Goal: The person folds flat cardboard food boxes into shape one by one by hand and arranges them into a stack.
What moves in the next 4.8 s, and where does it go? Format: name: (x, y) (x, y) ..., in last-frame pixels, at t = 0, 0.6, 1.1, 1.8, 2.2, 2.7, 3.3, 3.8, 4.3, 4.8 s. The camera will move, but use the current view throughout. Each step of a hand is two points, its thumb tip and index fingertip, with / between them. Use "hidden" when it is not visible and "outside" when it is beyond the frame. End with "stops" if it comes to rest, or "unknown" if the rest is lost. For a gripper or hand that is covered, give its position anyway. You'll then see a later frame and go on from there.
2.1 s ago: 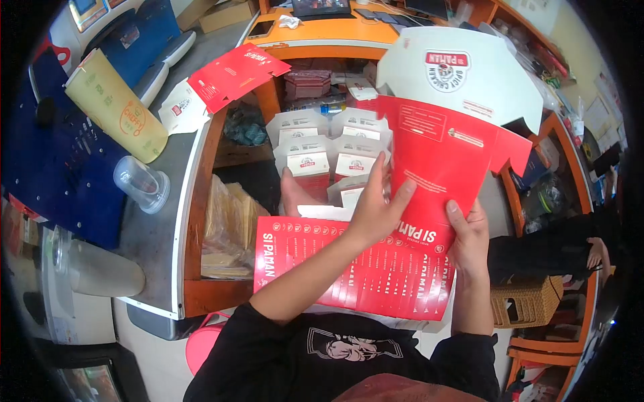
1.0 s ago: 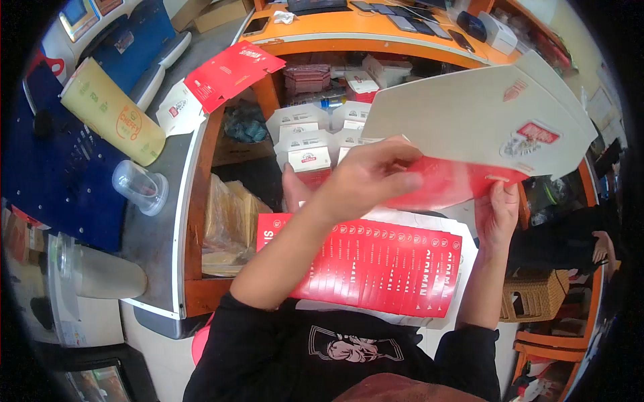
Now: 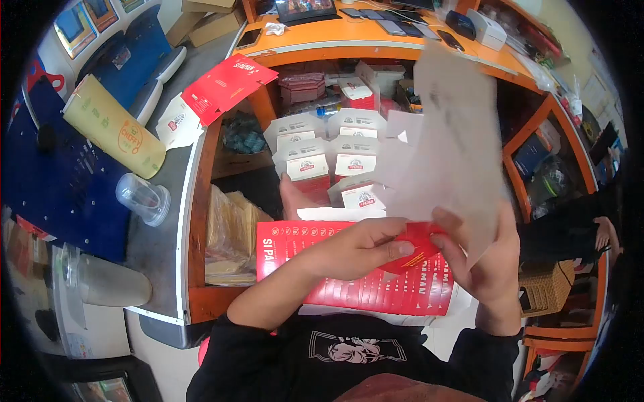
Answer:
red and white cardboard food box: (443, 171) (377, 177) (334, 191) (370, 175) (350, 159) (368, 177) (426, 158) (383, 197) (382, 189) (374, 190)
left hand: (410, 249)/(418, 241) (385, 258)/(400, 228) (378, 253)/(388, 223) (365, 163)/(375, 137) (363, 144)/(372, 134) (387, 187)/(379, 157) (409, 256)/(436, 198) (394, 255)/(403, 243) (389, 231)/(396, 229) (395, 238)/(398, 235)
right hand: (443, 245)/(442, 216) (427, 251)/(419, 238) (412, 251)/(387, 235) (398, 234)/(422, 181) (404, 221)/(411, 212) (400, 253)/(421, 195) (469, 207)/(463, 173) (440, 216)/(448, 172) (452, 229)/(463, 219) (428, 235)/(429, 221)

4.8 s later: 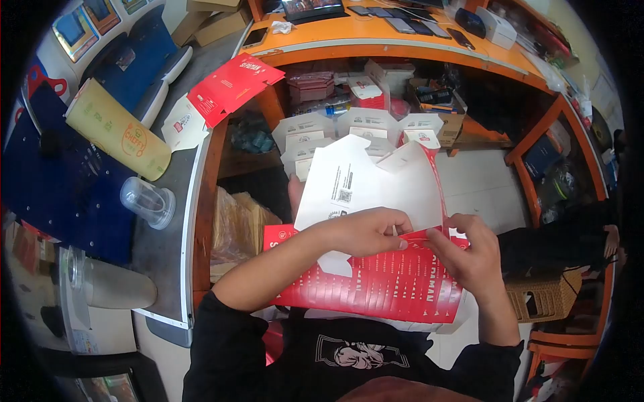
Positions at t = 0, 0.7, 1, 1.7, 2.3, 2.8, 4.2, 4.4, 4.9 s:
red and white cardboard food box: (382, 196) (361, 207) (372, 203) (402, 173) (405, 168) (406, 156) (442, 168) (463, 204) (455, 192)
left hand: (403, 246)/(406, 243) (385, 255)/(389, 249) (385, 251)/(391, 241) (398, 159)/(412, 164) (384, 108)/(402, 108) (417, 189)/(418, 156) (450, 250)/(449, 226) (435, 223)/(434, 182) (404, 153)/(401, 167)
right hand: (437, 245)/(438, 231) (422, 252)/(410, 236) (421, 246)/(414, 227) (394, 226)/(417, 198) (419, 235)/(419, 223) (410, 207)/(427, 194) (480, 178)/(448, 166) (493, 202)/(458, 189) (490, 241)/(495, 211)

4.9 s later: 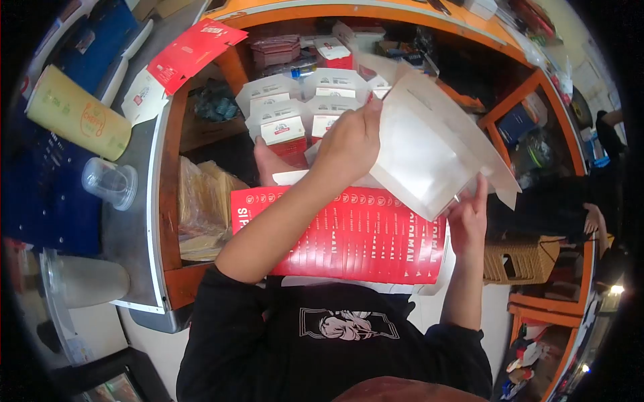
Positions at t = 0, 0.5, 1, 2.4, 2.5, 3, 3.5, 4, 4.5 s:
red and white cardboard food box: (433, 146) (467, 137) (485, 225) hidden hidden hidden hidden hidden hidden
fanned stack of flat red box blanks: (342, 236) (342, 236) (364, 229) (361, 244) (354, 243) (362, 238) stops
left hand: (376, 104)/(373, 120) (431, 79)/(406, 81) (456, 184)/(449, 179) (434, 186)/(431, 194) (437, 192)/(433, 197) (429, 190)/(429, 187) (425, 197)/(432, 189) (434, 206)/(429, 200) (439, 208)/(432, 203)
right hand: (471, 197)/(474, 168) (469, 232)/(477, 217) (460, 267)/(460, 259) (437, 213)/(431, 205) (424, 214)/(418, 205) (452, 253)/(431, 247) (445, 220)/(427, 222) (430, 205)/(431, 192) (435, 209)/(440, 205)

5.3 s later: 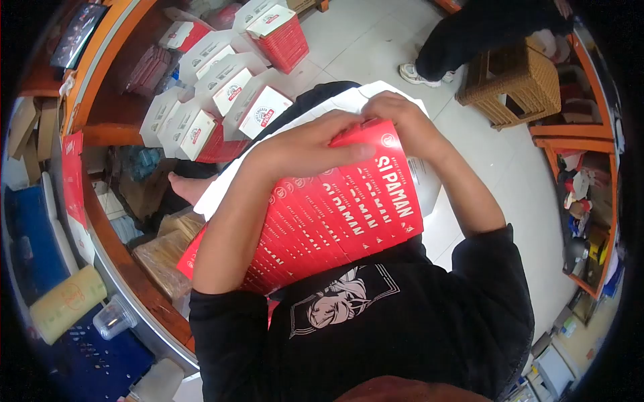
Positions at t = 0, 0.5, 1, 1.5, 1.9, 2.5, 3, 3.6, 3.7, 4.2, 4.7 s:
flat red and white cardboard food box: (74, 191) (74, 191) (74, 191) (74, 191) (74, 191) (74, 191) (72, 195) (35, 205) (23, 218) (27, 144) (113, 94)
fanned stack of flat red box blanks: (324, 206) (317, 207) (327, 204) (295, 223) (272, 247) stops
left hand: (367, 150)/(359, 127) (363, 139)/(346, 124) (356, 118)/(345, 137) (356, 124)/(349, 125) (359, 128)/(341, 136) (266, 98)/(266, 113) (83, 197)/(83, 194) (30, 241)/(33, 241) (24, 249)/(26, 248) (27, 235)/(25, 229) (91, 199)/(85, 198)
right hand: (370, 130)/(368, 119) (362, 130)/(357, 113) (375, 118)/(360, 105) (429, 144)/(405, 121) (359, 137)/(354, 125) (359, 140)/(349, 116) (385, 117)/(373, 111) (389, 115)/(376, 109) (393, 104)/(381, 100) (77, 200)/(41, 86) (105, 88)/(125, 74)

